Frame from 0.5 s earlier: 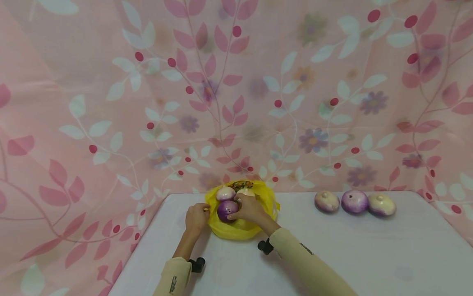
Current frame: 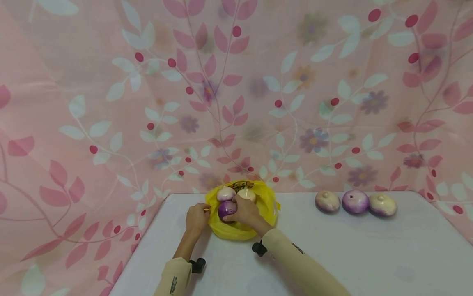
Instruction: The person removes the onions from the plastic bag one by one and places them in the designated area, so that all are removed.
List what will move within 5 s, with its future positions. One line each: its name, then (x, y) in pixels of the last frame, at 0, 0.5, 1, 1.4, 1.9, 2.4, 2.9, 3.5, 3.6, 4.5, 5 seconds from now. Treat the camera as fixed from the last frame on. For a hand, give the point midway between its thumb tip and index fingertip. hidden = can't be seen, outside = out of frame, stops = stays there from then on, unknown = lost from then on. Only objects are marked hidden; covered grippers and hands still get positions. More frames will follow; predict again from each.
dark purple onion: (228, 211) (225, 211) (229, 211) (233, 209) (239, 207) (258, 204) (276, 206) (305, 211) (309, 212) (323, 218) (327, 219)
right hand: (226, 210) (223, 209) (225, 208) (230, 208) (237, 208) (256, 204) (275, 207) (305, 211) (308, 212) (322, 217) (327, 219)

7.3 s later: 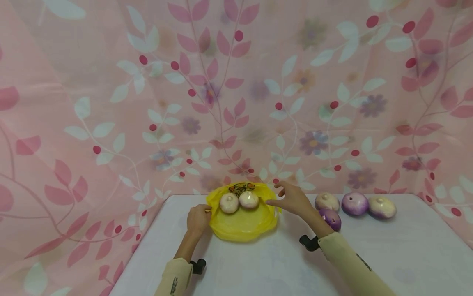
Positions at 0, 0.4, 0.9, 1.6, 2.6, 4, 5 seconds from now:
glossy cream onion: (249, 200) (249, 200) (249, 200) (248, 199) (247, 201) (254, 205) (279, 209)
right hand: (270, 196) (259, 196) (250, 197) (245, 196) (244, 198) (249, 205) (277, 209)

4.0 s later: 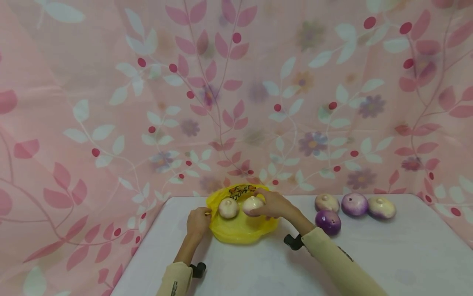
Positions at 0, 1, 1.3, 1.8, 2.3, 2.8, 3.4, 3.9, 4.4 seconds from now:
glossy cream onion: (253, 206) (279, 211) (288, 212) (306, 211) (323, 209) (338, 209) (353, 214) (356, 222) (357, 224)
right hand: (249, 206) (277, 211) (286, 212) (305, 211) (323, 209) (338, 208) (354, 213) (356, 220) (356, 222)

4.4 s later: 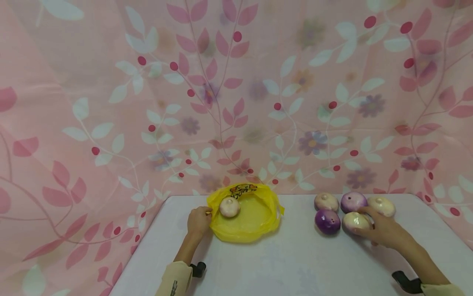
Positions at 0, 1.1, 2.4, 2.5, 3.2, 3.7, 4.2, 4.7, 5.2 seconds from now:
right hand: (356, 221) (350, 210) (296, 204) (292, 204) (266, 205) (252, 205) (240, 205) (234, 205) (230, 202)

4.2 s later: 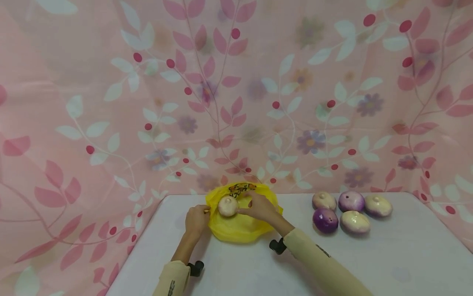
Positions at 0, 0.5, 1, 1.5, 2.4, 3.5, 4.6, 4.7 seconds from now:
pale pinkish white onion: (228, 206) (228, 206) (227, 206) (227, 206) (226, 207) (237, 211) (245, 210) (247, 210)
right hand: (238, 204) (232, 204) (228, 201) (227, 202) (224, 204) (234, 208) (242, 208) (244, 208)

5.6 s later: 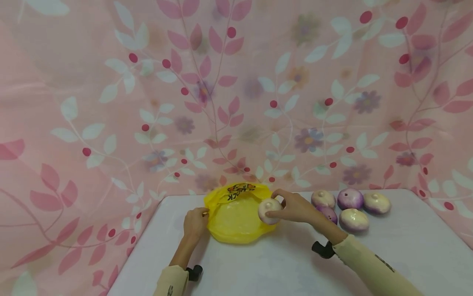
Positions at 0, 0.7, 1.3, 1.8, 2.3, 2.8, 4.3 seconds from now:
pale pinkish white onion: (270, 211) (294, 209) (316, 207) (341, 206) (359, 206) (373, 211) (384, 225)
right hand: (268, 208) (293, 205) (317, 203) (341, 201) (362, 202) (379, 206) (392, 220)

